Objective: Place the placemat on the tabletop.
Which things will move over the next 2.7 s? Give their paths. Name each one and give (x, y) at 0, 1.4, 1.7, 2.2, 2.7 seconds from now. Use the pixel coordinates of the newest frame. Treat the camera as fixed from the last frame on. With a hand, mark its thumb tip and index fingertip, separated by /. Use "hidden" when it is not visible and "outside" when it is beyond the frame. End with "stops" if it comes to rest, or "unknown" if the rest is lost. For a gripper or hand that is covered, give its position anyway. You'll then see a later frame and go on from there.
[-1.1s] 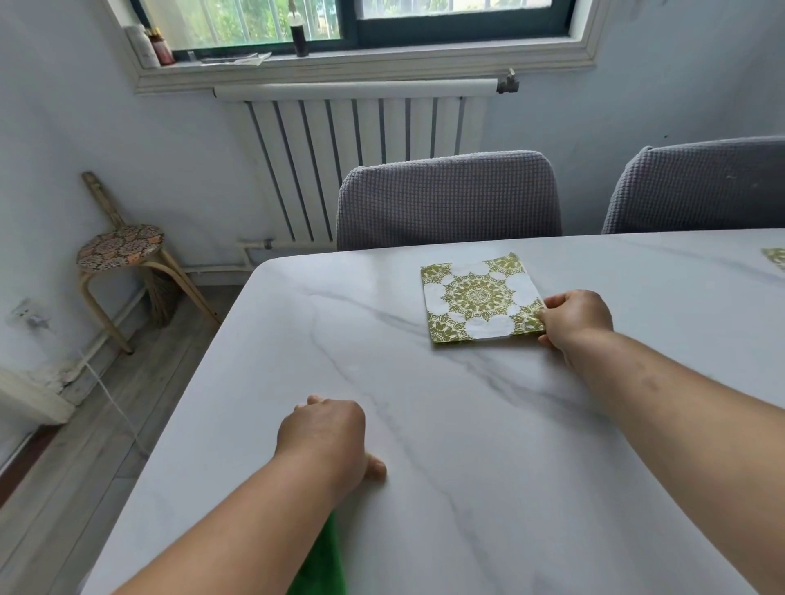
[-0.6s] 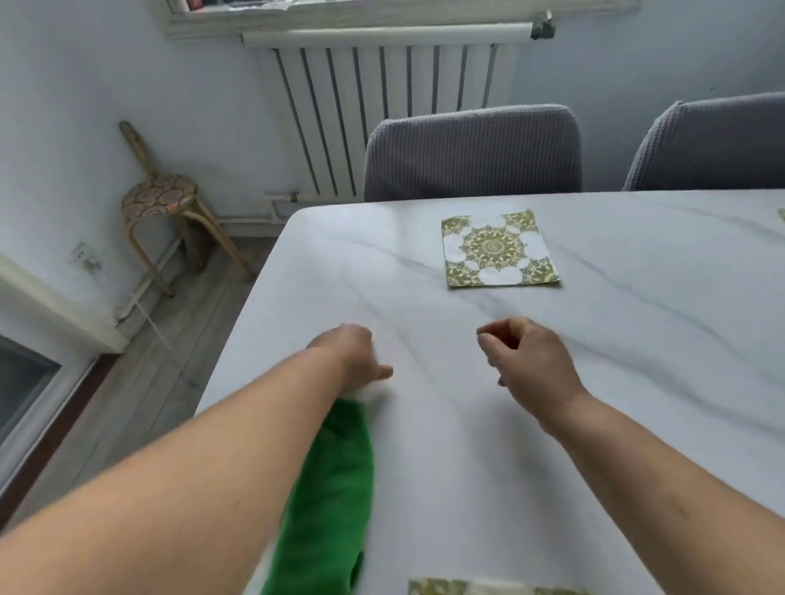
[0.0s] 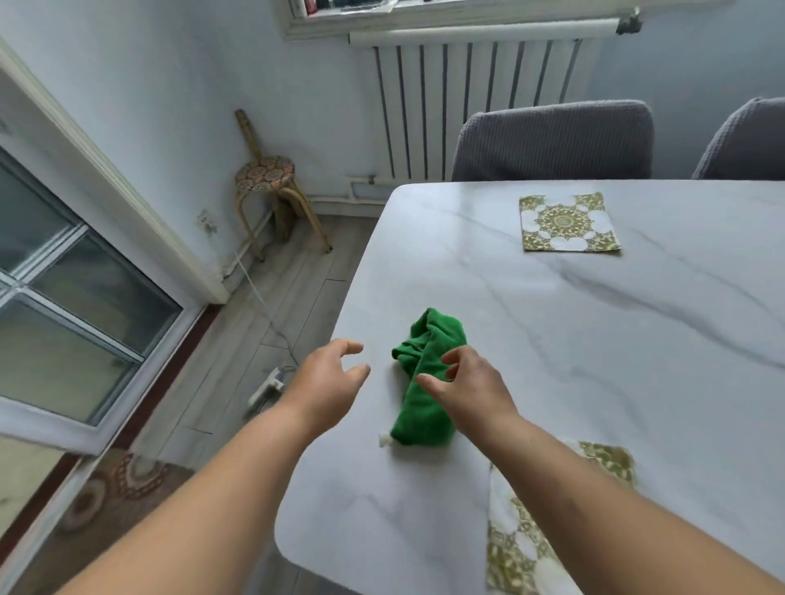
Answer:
green cloth: (426, 374) (382, 299) (424, 193) (424, 277) (405, 239)
left hand: (365, 362)/(361, 344) (352, 233)/(361, 235) (389, 154)/(393, 152) (409, 213)/(420, 205) (428, 204)/(424, 213)
right hand: (418, 372)/(445, 356) (389, 289)/(401, 273) (437, 205)/(432, 189) (450, 301)/(478, 335) (409, 187)/(431, 198)

